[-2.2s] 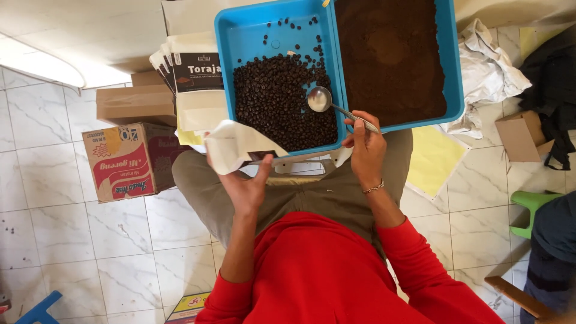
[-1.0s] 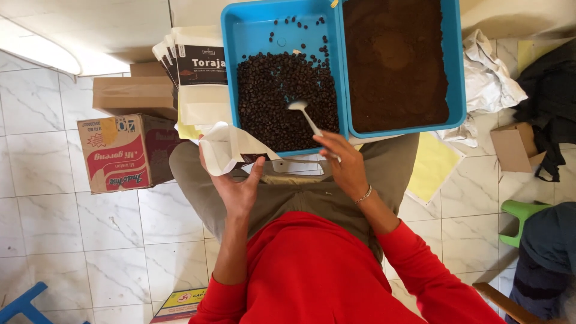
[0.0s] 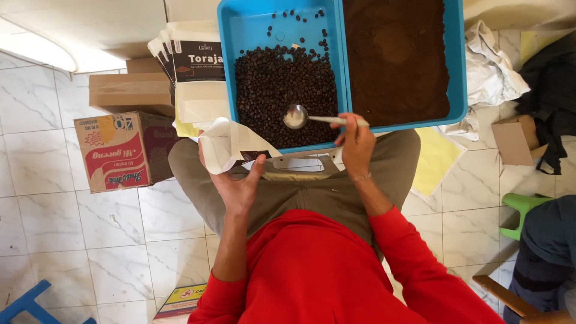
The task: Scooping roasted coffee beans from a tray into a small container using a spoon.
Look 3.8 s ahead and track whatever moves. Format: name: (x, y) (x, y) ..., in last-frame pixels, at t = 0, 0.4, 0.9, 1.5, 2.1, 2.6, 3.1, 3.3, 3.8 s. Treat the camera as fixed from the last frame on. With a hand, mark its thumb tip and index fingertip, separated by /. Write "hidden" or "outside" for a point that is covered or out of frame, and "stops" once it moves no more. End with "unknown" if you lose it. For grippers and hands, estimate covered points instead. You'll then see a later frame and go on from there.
metal spoon: (314, 118) (308, 84) (326, 121) (303, 110) (271, 75) (290, 107) (314, 115) (323, 112) (336, 113)
white coffee pouch with black label: (232, 145) (230, 151) (237, 145) (229, 147) (219, 150) (222, 147) (224, 150) (226, 149) (230, 150)
left hand: (266, 156)/(203, 136) (263, 162)/(200, 142) (267, 156)/(204, 135) (262, 157)/(199, 139) (256, 159)/(189, 144) (257, 156)/(192, 137) (256, 161)/(197, 141) (260, 160)/(196, 141) (261, 163)/(203, 140)
right hand: (353, 117)/(340, 118) (329, 98)/(319, 92) (367, 124)/(353, 124) (343, 115)/(328, 118) (298, 81)/(289, 77) (326, 103)/(313, 104) (354, 108)/(339, 110) (358, 113)/(346, 114) (372, 113)/(360, 115)

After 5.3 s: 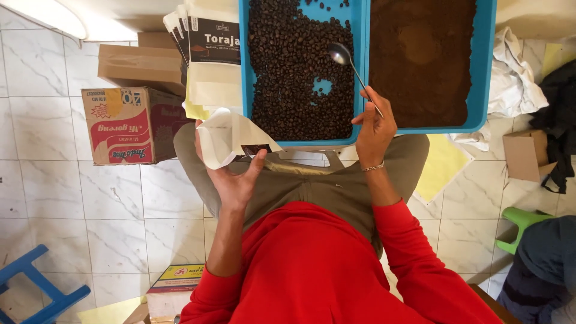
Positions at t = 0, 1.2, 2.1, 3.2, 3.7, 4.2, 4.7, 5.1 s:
metal spoon: (354, 70) (342, 101) (336, 126) (320, 109) (333, 100) (334, 107) (329, 115) (331, 114)
white coffee pouch with black label: (231, 138) (232, 134) (230, 140) (230, 138) (233, 134) (234, 134) (241, 141) (263, 144)
left hand: (264, 152)/(204, 125) (263, 146)/(208, 120) (263, 152)/(204, 127) (262, 150)/(204, 126) (267, 147)/(209, 121) (266, 148)/(209, 124) (274, 153)/(210, 126) (288, 155)/(233, 120)
right hand: (373, 103)/(368, 88) (376, 124)/(361, 116) (364, 122)/(348, 124) (360, 112)/(344, 113) (361, 118)/(359, 112) (360, 124)/(355, 121) (361, 120)/(356, 114) (366, 118)/(357, 114)

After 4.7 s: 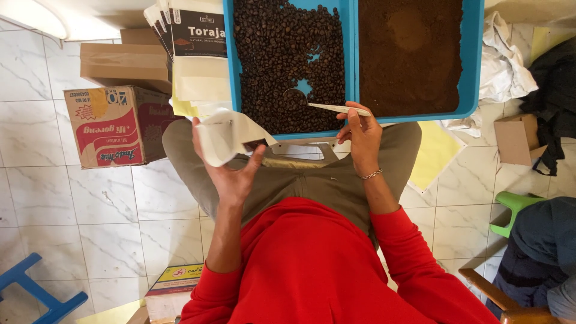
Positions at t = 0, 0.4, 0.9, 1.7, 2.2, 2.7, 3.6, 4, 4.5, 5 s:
metal spoon: (320, 106) (322, 106) (335, 100) (350, 91) (344, 100) (345, 98) (342, 104) (343, 104) (340, 105) (332, 99)
white coffee pouch with black label: (230, 136) (254, 139) (268, 133) (269, 100) (268, 106) (263, 105) (262, 105) (261, 106) (260, 107) (256, 106)
left hand: (265, 147)/(197, 122) (280, 149)/(221, 114) (286, 144)/(244, 108) (279, 126)/(264, 69) (283, 133)/(259, 77) (279, 132)/(252, 76) (278, 132)/(252, 77) (277, 132)/(250, 77) (277, 132)/(248, 79) (272, 131)/(241, 80)
right hand: (353, 110)/(347, 104) (357, 108)/(348, 105) (368, 113)/(361, 106) (391, 108)/(383, 100) (380, 108)/(371, 104) (384, 108)/(375, 103) (382, 112)/(371, 109) (381, 111)/(371, 108) (378, 110)/(368, 108) (373, 100)/(362, 100)

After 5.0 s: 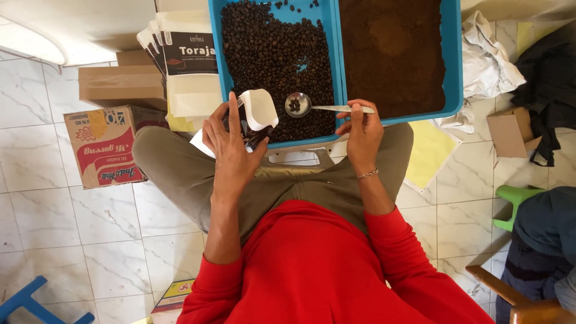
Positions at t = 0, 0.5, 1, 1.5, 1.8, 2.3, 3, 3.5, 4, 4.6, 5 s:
metal spoon: (320, 107) (316, 96) (309, 101) (295, 109) (300, 101) (335, 96) (327, 127) (320, 131) (321, 127) (320, 114) (322, 119)
white coffee pouch with black label: (248, 118) (246, 117) (256, 118) (257, 117) (255, 115) (222, 113) stops
left hand: (265, 141)/(231, 95) (263, 141)/(228, 94) (270, 143)/(241, 93) (271, 138)/(233, 93) (275, 136)/(230, 90) (253, 129)/(191, 98) (251, 128)/(185, 101) (252, 129)/(187, 101) stops
right hand: (359, 105)/(349, 105) (363, 101)/(351, 99) (366, 110)/(353, 107) (346, 135)/(334, 131) (361, 137)/(347, 126) (369, 115)/(361, 109) (355, 127)/(346, 127) (344, 128)/(335, 127) (350, 126)/(340, 124) (357, 120)/(348, 117) (365, 120)/(356, 118)

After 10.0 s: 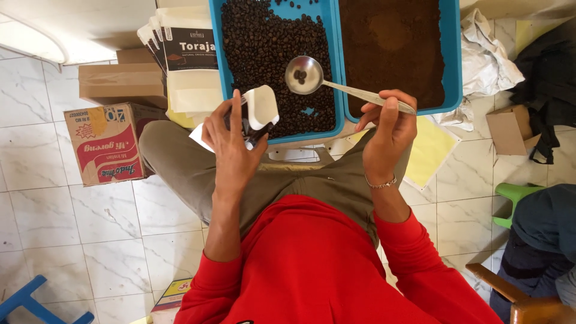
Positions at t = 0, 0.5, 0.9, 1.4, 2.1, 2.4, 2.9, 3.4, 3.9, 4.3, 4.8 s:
metal spoon: (333, 86) (315, 98) (302, 99) (334, 70) (251, 12) (250, 42) (305, 75) (313, 80) (287, 87) (285, 98) (295, 100)
white coffee pouch with black label: (250, 115) (263, 115) (264, 115) (252, 113) (211, 127) (202, 130) (212, 120) (215, 118) (216, 118) (212, 120) (212, 121)
left hand: (264, 138)/(234, 93) (279, 136)/(245, 91) (281, 134)/(241, 89) (272, 134)/(225, 93) (244, 140)/(183, 118) (234, 140)/(174, 123) (244, 132)/(179, 110) (248, 132)/(182, 107) (248, 132)/(181, 108) (244, 132)/(176, 109) (245, 132)/(177, 110)
right hand: (395, 100)/(382, 94) (377, 121)/(364, 115) (361, 138)/(349, 131) (383, 93)/(374, 87) (269, 31)/(261, 20) (273, 63)/(265, 56) (345, 90)/(330, 84) (353, 94)/(339, 88) (321, 103)/(310, 99) (321, 103)/(308, 101) (332, 100)/(320, 99)

